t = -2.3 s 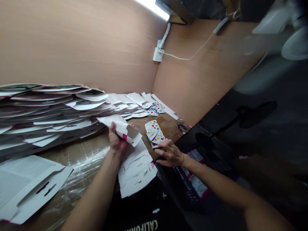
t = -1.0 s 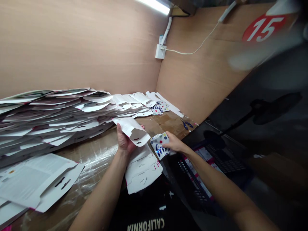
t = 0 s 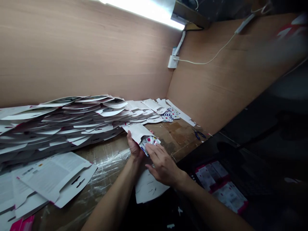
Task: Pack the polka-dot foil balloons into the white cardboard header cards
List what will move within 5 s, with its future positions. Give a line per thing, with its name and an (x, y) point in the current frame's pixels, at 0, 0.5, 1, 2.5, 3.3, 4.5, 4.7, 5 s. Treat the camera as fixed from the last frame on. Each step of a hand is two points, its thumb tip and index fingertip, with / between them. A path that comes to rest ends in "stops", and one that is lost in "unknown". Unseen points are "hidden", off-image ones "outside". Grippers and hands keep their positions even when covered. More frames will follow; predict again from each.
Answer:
white cardboard header card: (138, 134) (147, 134) (98, 98) (83, 94) stops
white cardboard header card: (148, 184) (148, 184) (148, 184) (148, 175) (154, 135) (141, 135) stops
polka-dot foil balloon: (170, 114) (170, 114) (170, 114) (170, 114) (170, 114) (172, 112) (170, 122) (168, 133)
left hand: (130, 131)/(146, 128) (140, 132)/(157, 133) (128, 130)/(142, 127) (133, 128)/(141, 128) (141, 127)/(135, 122) (130, 127)/(140, 123) stops
right hand: (148, 161)/(143, 146) (147, 158)/(150, 153) (105, 106)/(105, 99) (155, 160)/(157, 151) (168, 144)/(167, 148) (167, 108)/(169, 112) unknown

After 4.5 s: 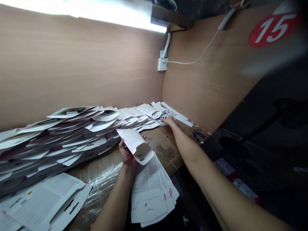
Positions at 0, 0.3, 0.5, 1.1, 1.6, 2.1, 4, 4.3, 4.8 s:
white cardboard header card: (136, 146) (135, 146) (137, 145) (136, 145) (139, 146) (105, 104) (50, 118) stops
polka-dot foil balloon: (166, 117) (165, 128) (163, 142) (146, 158) (141, 164) hidden hidden hidden hidden
white cardboard header card: (147, 191) (147, 191) (147, 191) (147, 191) (147, 191) (147, 191) (153, 145) (145, 151) (140, 147)
left hand: (124, 139)/(135, 133) (123, 139)/(135, 134) (124, 139)/(135, 134) (124, 142)/(139, 136) (128, 143)/(143, 136) unknown

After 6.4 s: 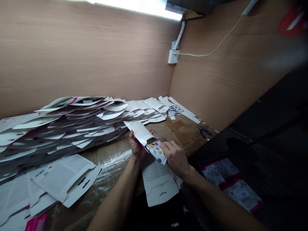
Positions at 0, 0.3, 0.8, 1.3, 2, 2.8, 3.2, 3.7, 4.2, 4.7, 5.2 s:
white cardboard header card: (140, 133) (144, 136) (141, 106) stops
white cardboard header card: (158, 182) (158, 182) (158, 182) (160, 170) (161, 167) (154, 141) (152, 136) (151, 132) (140, 132) (143, 133) (144, 131)
left hand: (133, 130)/(146, 127) (137, 132)/(149, 129) (154, 135)/(152, 131) (158, 141)/(157, 142) (152, 134)/(152, 138) (139, 133)/(155, 129) (140, 130)/(155, 129) (145, 130)/(153, 129) (126, 128)/(142, 125) (133, 129)/(148, 127) (139, 130)/(148, 128)
right hand: (163, 149)/(158, 145) (153, 157)/(152, 146) (151, 117)/(148, 116) (176, 184)/(175, 170) (178, 173)/(173, 157) (170, 145)/(164, 143) (160, 142)/(157, 138) (153, 146)/(150, 142) (153, 136)/(151, 134) (145, 160)/(150, 141) (149, 155)/(144, 146)

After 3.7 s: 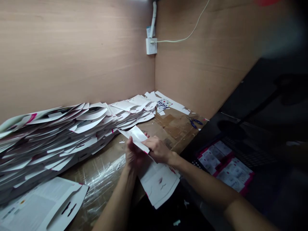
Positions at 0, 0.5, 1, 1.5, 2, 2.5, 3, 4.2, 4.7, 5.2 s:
white cardboard header card: (136, 139) (110, 142) (121, 143) (124, 139) (125, 139) (132, 140) (126, 138) (104, 166) (108, 163) (83, 120)
polka-dot foil balloon: (163, 103) (163, 103) (163, 103) (163, 103) (161, 103) hidden hidden (144, 154) hidden hidden
left hand: (131, 137)/(141, 132) (109, 138)/(128, 129) (117, 138)/(135, 131) (124, 138)/(135, 132) (120, 137)/(130, 130) (121, 138)/(133, 131) (118, 138)/(131, 130) (116, 142)/(131, 133) (122, 141)/(138, 134) (151, 145)/(147, 135)
right hand: (143, 151)/(139, 147) (139, 143)/(138, 140) (136, 169)/(138, 147) (140, 162)/(133, 154) (157, 105)/(163, 101) unknown

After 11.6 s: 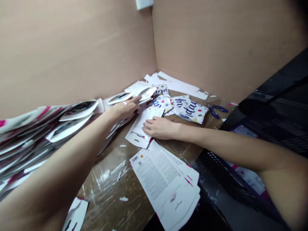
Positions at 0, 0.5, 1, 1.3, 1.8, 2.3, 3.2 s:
white cardboard header card: (144, 127) (133, 89) (141, 92) stops
white cardboard header card: (161, 184) (161, 184) (166, 178) (160, 174) (150, 199) (151, 178) (137, 155)
polka-dot foil balloon: (189, 109) (189, 109) (189, 109) (189, 109) (189, 109) (189, 109) (186, 147)
left hand: (133, 110)/(142, 110) (129, 127)/(134, 125) (151, 178)/(136, 158) (130, 178)/(125, 167) outside/(154, 183) (128, 201)/(169, 166) (111, 161)/(140, 140)
right hand: (150, 131)/(148, 131) (151, 86)/(138, 80) (203, 193)/(200, 186) (202, 194)/(201, 171) (184, 225)/(175, 198) (179, 193)/(176, 196) (203, 184)/(212, 185)

